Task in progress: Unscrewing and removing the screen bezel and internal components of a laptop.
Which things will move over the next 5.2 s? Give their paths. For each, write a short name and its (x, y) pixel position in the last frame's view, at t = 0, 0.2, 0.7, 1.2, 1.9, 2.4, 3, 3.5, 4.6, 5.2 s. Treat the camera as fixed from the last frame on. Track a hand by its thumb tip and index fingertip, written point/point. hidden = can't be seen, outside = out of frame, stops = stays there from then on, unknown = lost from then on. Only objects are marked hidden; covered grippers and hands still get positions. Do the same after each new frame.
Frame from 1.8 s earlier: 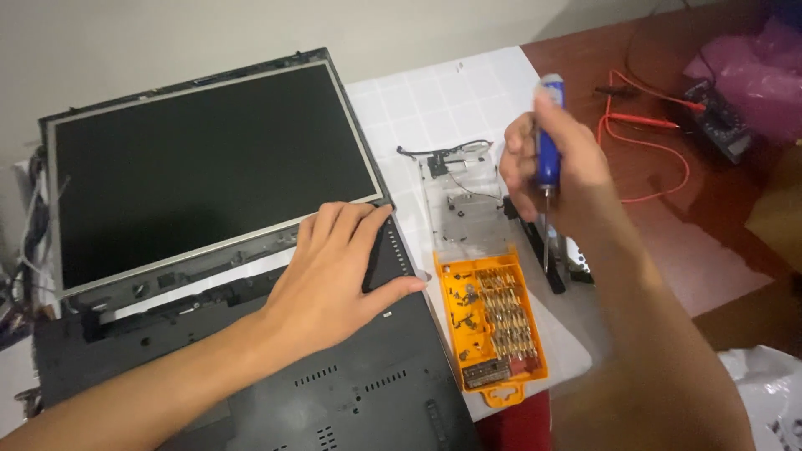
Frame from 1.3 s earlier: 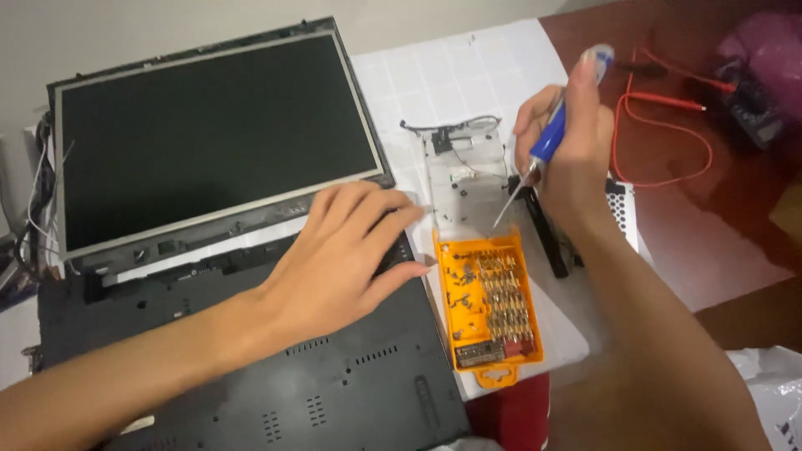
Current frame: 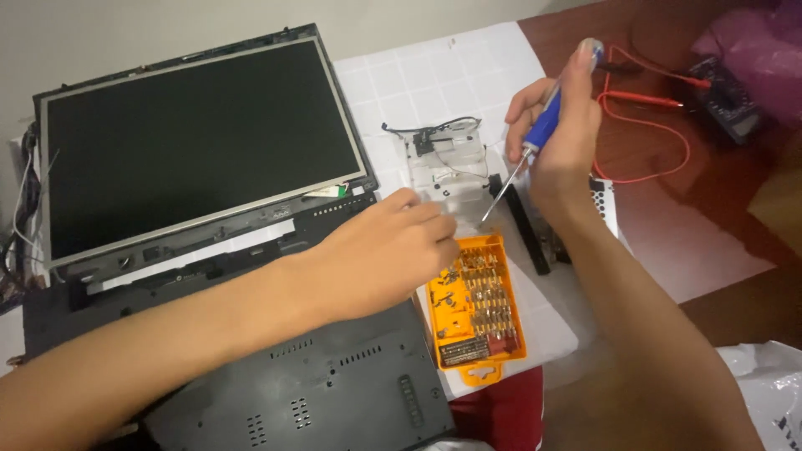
blue-handled screwdriver: (539, 133) (542, 131) (544, 133) (549, 134) (559, 128) (555, 129) (555, 128) (555, 128) (559, 126) (567, 121)
left hand: (408, 248)/(422, 264) (428, 254)/(437, 259) (445, 248)/(443, 263) (450, 263)/(455, 259) (459, 230)/(454, 243) (430, 263)/(429, 265) (448, 264)/(441, 270) (457, 268)/(443, 262) (437, 261)/(441, 265) (441, 266)/(458, 271)
right hand: (590, 53)/(512, 123) (592, 54)/(511, 123) (592, 51)/(511, 126) (594, 54)/(514, 129) (611, 48)/(527, 121) (607, 46)/(524, 120) (610, 45)/(522, 120) (608, 47)/(524, 122) (613, 45)/(529, 119) (633, 39)/(538, 112)

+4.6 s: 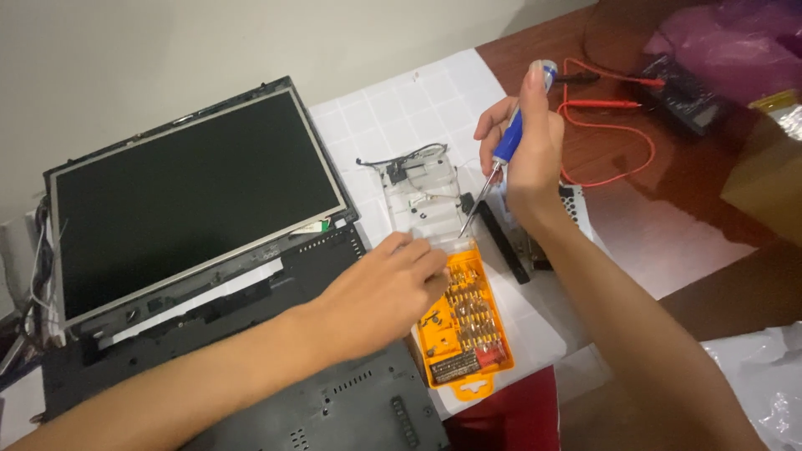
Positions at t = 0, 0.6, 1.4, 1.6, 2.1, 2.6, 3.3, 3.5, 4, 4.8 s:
blue-handled screwdriver: (506, 147) (512, 141) (509, 143) (509, 143) (508, 143) (504, 144) (495, 154) (499, 150) (492, 159) hidden
left hand: (418, 282)/(423, 285) (423, 286)/(440, 289) (432, 284)/(429, 289) (403, 284)/(443, 261) (386, 288)/(390, 298) (397, 286)/(403, 297) (380, 326)/(396, 323) (400, 330)/(420, 321) (404, 330)/(419, 338) (457, 307)/(448, 285)
right hand: (538, 72)/(481, 142) (552, 66)/(488, 136) (544, 68)/(484, 138) (543, 70)/(483, 136) (539, 79)/(479, 139) (534, 82)/(477, 142) (518, 100)/(470, 150) (523, 93)/(475, 143) (517, 109)/(473, 150) unknown

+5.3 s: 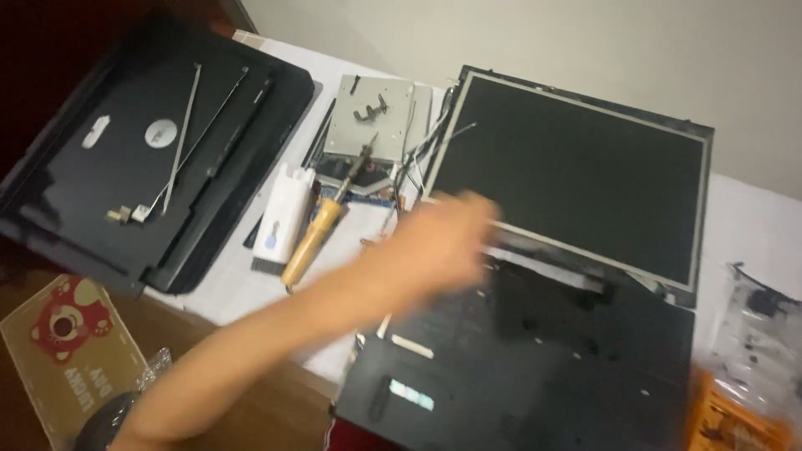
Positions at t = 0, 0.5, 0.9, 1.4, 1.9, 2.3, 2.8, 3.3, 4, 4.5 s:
blue-handled screwdriver: hidden hidden (504, 210) (458, 213) (447, 241) (448, 239) (450, 228) (461, 214) (479, 211) (479, 209)
tiny screw: hidden hidden (395, 199) (397, 199) (403, 201) (408, 203) (414, 205) (408, 209) stops
left hand: (484, 266)/(468, 273) (378, 201)/(375, 203) (383, 199)/(391, 199) (387, 201)/(390, 202) (374, 217)/(404, 205) (381, 219)/(401, 201) (383, 218)/(406, 200) (405, 210)/(406, 204) (402, 204)/(406, 208) (396, 202)/(403, 209)

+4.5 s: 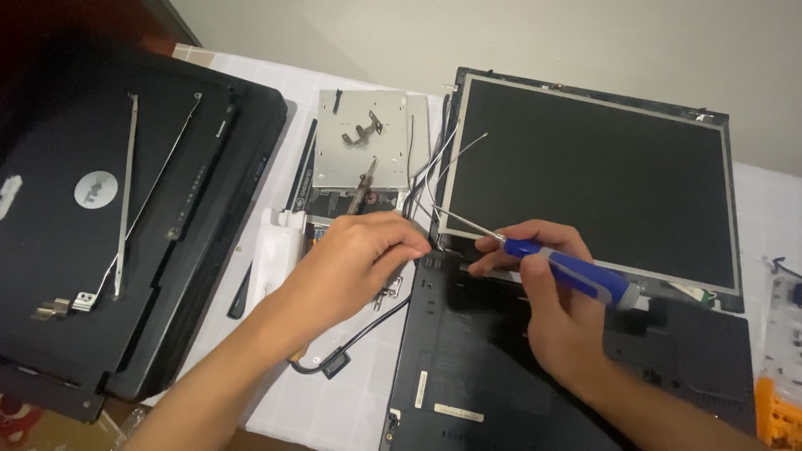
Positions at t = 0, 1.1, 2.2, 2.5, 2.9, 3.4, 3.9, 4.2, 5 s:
blue-handled screwdriver: (533, 253) (533, 247) (441, 179) (437, 192) (430, 212) (429, 219) (442, 219) (433, 224) (438, 215)
left hand: (419, 247)/(426, 252) (416, 253)/(431, 250) (421, 249)/(429, 247) (424, 245)/(430, 251) (422, 249)/(426, 263) (430, 235)/(428, 214) (439, 245)/(442, 218) (443, 257)/(445, 228) (428, 243)/(440, 213)
right hand: (529, 258)/(508, 235) (529, 251)/(508, 231) (410, 198)/(420, 192) (428, 186)/(416, 115) (436, 200)/(422, 145) (417, 224)/(418, 179) (423, 220)/(416, 169) (388, 194)/(406, 184) (403, 204)/(394, 184)

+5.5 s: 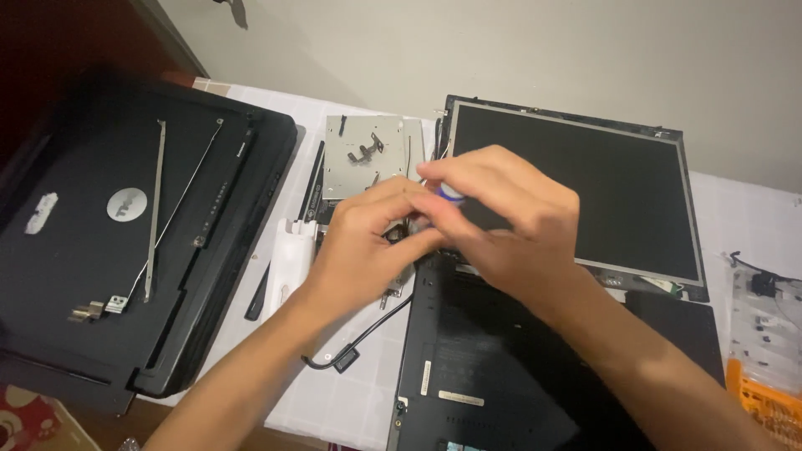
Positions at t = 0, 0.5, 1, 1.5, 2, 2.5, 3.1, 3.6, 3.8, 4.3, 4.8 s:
blue-handled screwdriver: (447, 198) (433, 204) (438, 199) (436, 190) (432, 203) (445, 210) (446, 206) (441, 202) (445, 206) (440, 203) (426, 201)
left hand: (447, 233)/(452, 219) (443, 237)/(448, 201) (434, 230)/(445, 207) (425, 232)/(435, 181) (424, 235)/(428, 222) (433, 237)/(449, 203) (426, 234)/(451, 218) (440, 245)/(440, 225) (425, 235)/(443, 212) (425, 239)/(419, 249) (422, 237)/(434, 225)
right hand: (418, 184)/(424, 167) (417, 197)/(420, 173) (434, 183)/(417, 172) (431, 180)/(410, 152) (424, 210)/(411, 177) (447, 195)/(426, 177) (418, 204)/(423, 173) (417, 210)/(425, 175) (415, 214)/(412, 175) (390, 182)/(413, 181) (401, 193)/(386, 176)

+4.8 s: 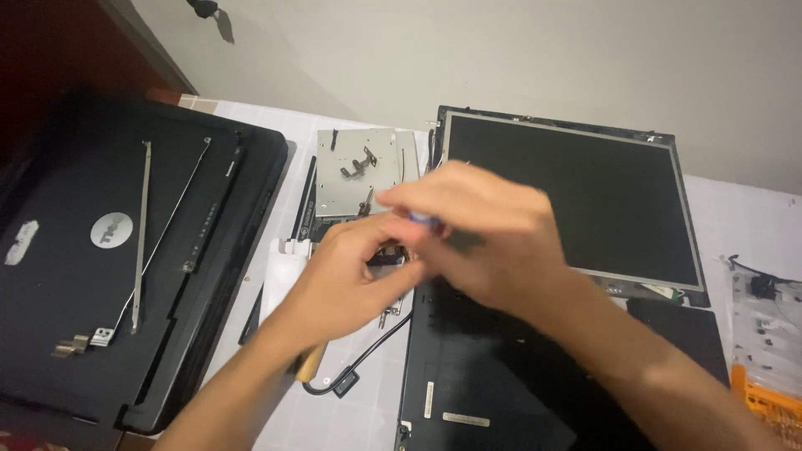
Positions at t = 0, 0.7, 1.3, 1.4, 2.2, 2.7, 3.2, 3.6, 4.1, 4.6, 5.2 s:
blue-handled screwdriver: (424, 223) (430, 217) (444, 219) (450, 237) (528, 255) (496, 300) (491, 292) (492, 287) (495, 290) (499, 287) (491, 291)
black cable with connector: (382, 338) (382, 338) (382, 338) (382, 338) (382, 338) (382, 338) (382, 338) (397, 333) (401, 295) (390, 254) (395, 287)
left hand: (420, 256)/(432, 242) (423, 250)/(438, 239) (425, 253)/(438, 232) (422, 251)/(445, 221) (424, 314)/(421, 258) (429, 308)/(424, 265) (430, 315)/(425, 275) (396, 335)/(407, 286) (397, 302)/(409, 288) (378, 284)/(387, 256) (433, 319)/(419, 270)
right hand: (397, 215)/(381, 198) (409, 219)/(416, 189) (420, 222)/(432, 198) (449, 217)/(403, 186) (495, 245)/(481, 242) (442, 314)/(443, 269) (441, 319)/(444, 280) (443, 309)/(445, 272) (448, 300)/(447, 267) (450, 300)/(449, 270) (441, 299)/(446, 275)

